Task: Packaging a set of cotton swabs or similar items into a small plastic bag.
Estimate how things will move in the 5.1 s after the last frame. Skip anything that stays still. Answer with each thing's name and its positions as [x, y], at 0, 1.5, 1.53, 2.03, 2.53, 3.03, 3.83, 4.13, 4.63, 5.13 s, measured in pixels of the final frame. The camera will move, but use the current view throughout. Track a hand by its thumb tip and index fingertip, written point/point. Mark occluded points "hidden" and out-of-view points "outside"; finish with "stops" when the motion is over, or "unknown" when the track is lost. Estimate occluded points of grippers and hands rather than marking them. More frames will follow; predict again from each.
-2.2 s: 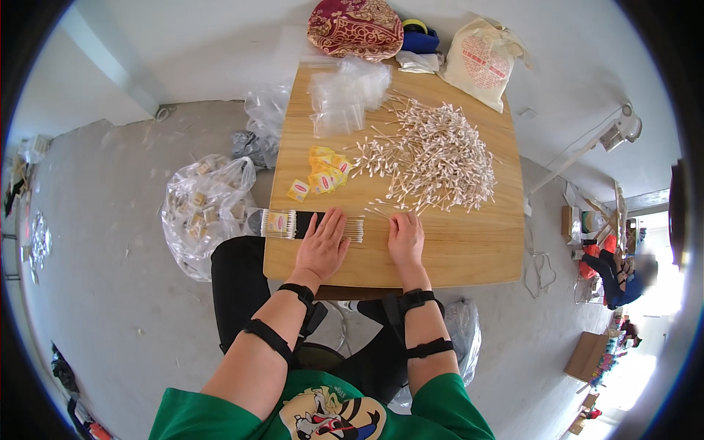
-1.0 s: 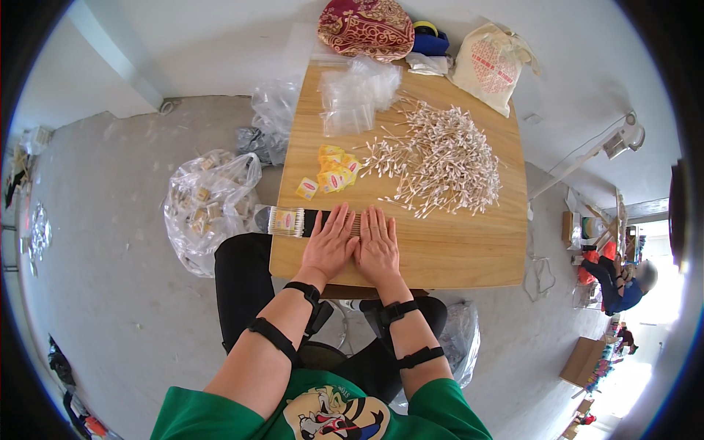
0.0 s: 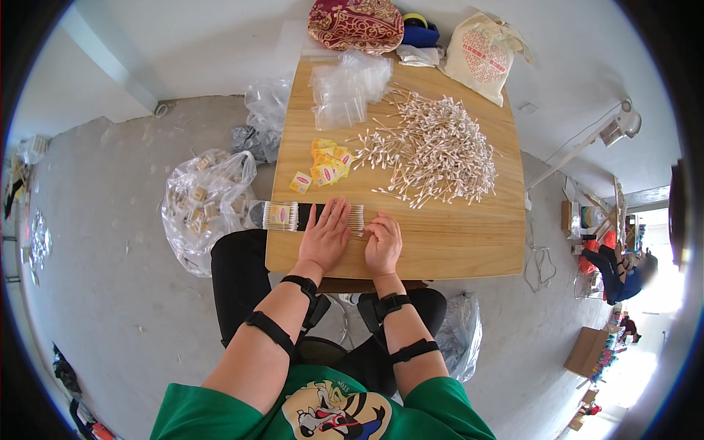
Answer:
bunch of cotton swabs: [352, 218] [353, 220] [353, 220] [354, 220] [355, 220] [351, 217] [321, 219] [311, 218] stops
right hand: [373, 232]/[367, 230] [370, 228]/[366, 218] [370, 228]/[366, 218] [369, 227]/[366, 212] [368, 217]/[365, 202] [354, 232]/[359, 206] [334, 232]/[338, 205] [320, 229]/[322, 202] [311, 229]/[313, 202] [317, 224]/[323, 198]

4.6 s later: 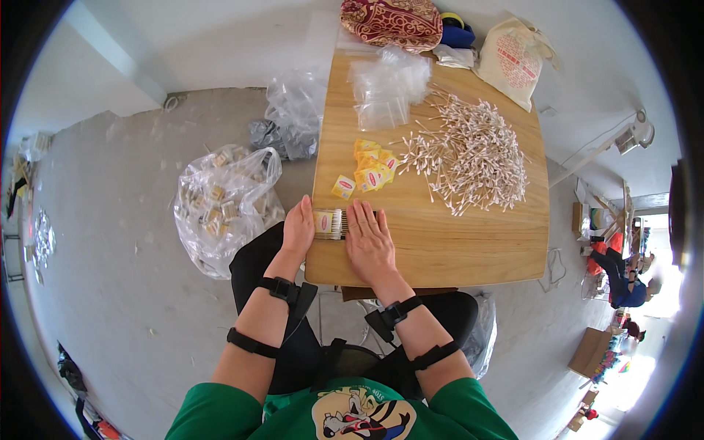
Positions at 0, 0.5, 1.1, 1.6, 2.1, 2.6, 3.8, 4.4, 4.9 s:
small clear plastic bag with yellow label: [326, 223] [325, 224] [322, 224] [322, 224] [328, 221] [323, 222] [295, 232] [387, 321] [398, 338]
bunch of cotton swabs: [342, 224] [344, 225] [335, 225] [323, 224] [332, 222] [323, 222] [294, 233] [387, 322] [398, 340]
left hand: [306, 196]/[312, 206] [305, 197]/[300, 184] [281, 206]/[303, 186] [289, 207]/[303, 187] [309, 225]/[316, 195] [315, 220]/[319, 193] [285, 232]/[284, 208] [389, 322]/[396, 287] [394, 338]/[405, 307]
right hand: [348, 235]/[351, 206] [356, 231]/[363, 203] [357, 216]/[356, 192] [339, 217]/[344, 190] [335, 241]/[352, 204] [314, 241]/[333, 201] [290, 261]/[306, 215] [372, 347]/[403, 304] [403, 368]/[414, 369]

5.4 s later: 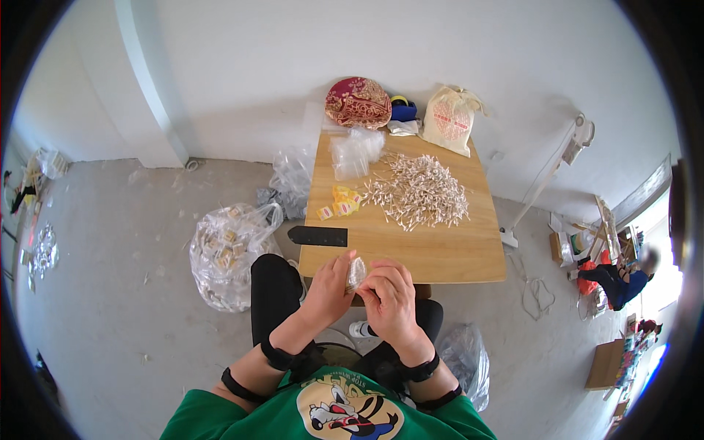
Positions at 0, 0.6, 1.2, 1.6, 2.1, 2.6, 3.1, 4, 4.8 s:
small clear plastic bag with yellow label: [355, 274] [355, 287] [353, 284] [351, 270] [348, 255] stops
bunch of cotton swabs: [355, 275] [354, 288] [351, 286] [351, 274] [348, 257] stops
left hand: [354, 286]/[352, 250] [364, 307]/[370, 296] [359, 310]/[363, 302] [356, 269]/[360, 264] [345, 249]/[349, 248] [345, 255]/[347, 253] [343, 254]/[345, 251] [334, 256]/[333, 254] [340, 256]/[338, 253]
right hand: [361, 289]/[367, 285] [374, 280]/[376, 273] [366, 284]/[366, 276] [361, 264]/[364, 262] [353, 253]/[357, 251] stops

